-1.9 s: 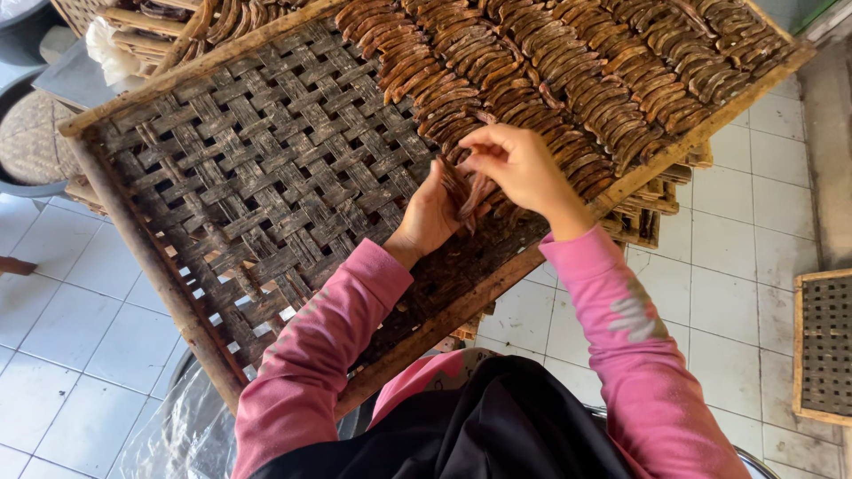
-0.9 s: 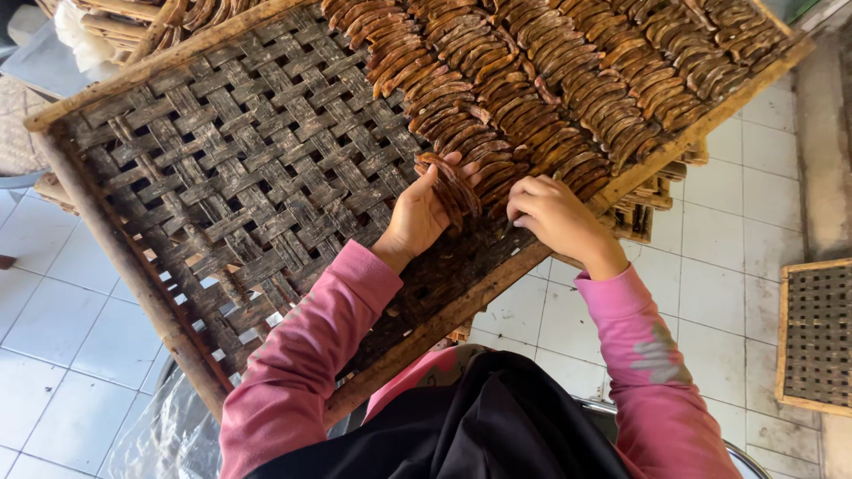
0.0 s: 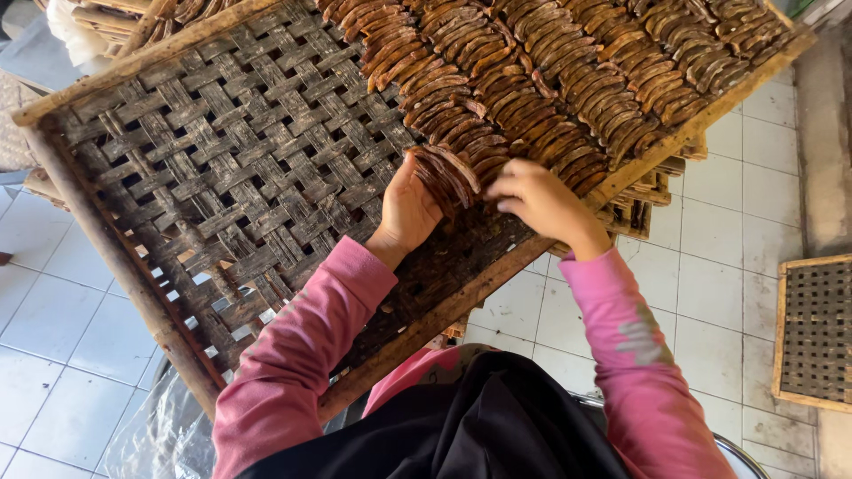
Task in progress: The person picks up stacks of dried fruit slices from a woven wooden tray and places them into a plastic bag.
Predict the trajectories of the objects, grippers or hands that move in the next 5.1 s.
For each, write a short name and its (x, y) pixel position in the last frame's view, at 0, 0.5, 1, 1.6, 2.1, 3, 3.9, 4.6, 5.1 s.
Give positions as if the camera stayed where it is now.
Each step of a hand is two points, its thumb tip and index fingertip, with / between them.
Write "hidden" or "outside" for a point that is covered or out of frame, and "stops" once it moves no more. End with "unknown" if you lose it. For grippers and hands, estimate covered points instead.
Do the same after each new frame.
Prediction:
bunch of dried fruit slices: (446, 177) (450, 179) (427, 169) (424, 168) (418, 111) (428, 132) (440, 170) (431, 165) (406, 158)
left hand: (407, 151)/(449, 152) (407, 152)/(459, 155) (389, 155)/(434, 146) (383, 155)/(440, 148) (376, 88)/(419, 80) (394, 102)/(424, 102) (386, 139)/(452, 134) (363, 147)/(440, 137) (345, 143)/(405, 122)
right hand: (496, 210)/(489, 197) (486, 156)/(493, 155) (488, 169)/(482, 161) (430, 176)/(435, 160) (480, 203)/(467, 196) (493, 224)/(480, 219) (423, 151)/(425, 116) (445, 129)/(440, 102) (481, 182)/(470, 160)

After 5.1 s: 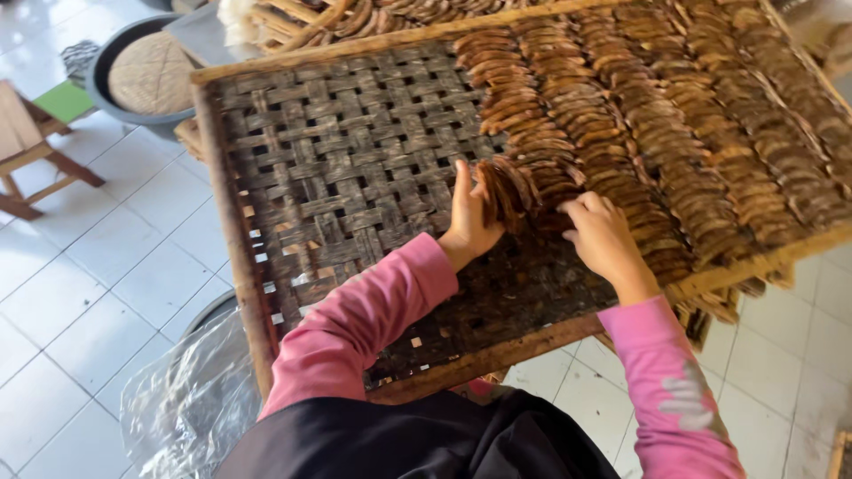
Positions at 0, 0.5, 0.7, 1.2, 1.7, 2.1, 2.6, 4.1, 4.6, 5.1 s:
bunch of dried fruit slices: (505, 190) (509, 189) (503, 204) (503, 201) (508, 197) (508, 196) (514, 196) outside outside outside
left hand: (456, 162)/(514, 159) (456, 164)/(518, 162) (454, 165)/(518, 177) (471, 161)/(531, 178) (475, 161)/(522, 166) (477, 161)/(524, 169) (485, 161)/(532, 167) outside outside outside
right hand: (567, 233)/(564, 210) (559, 199)/(569, 179) (504, 192)/(510, 178) (509, 191)/(516, 180) (591, 181)/(587, 174) (593, 175)/(590, 169) (671, 181)/(666, 175) outside outside outside

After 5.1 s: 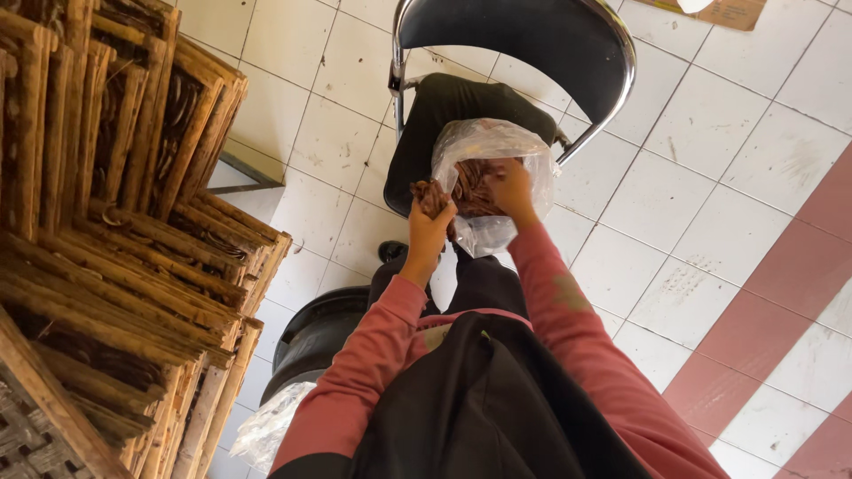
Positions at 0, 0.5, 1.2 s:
right hand: (487, 175)/(493, 160) (466, 166)/(461, 154) (468, 177)/(467, 172)

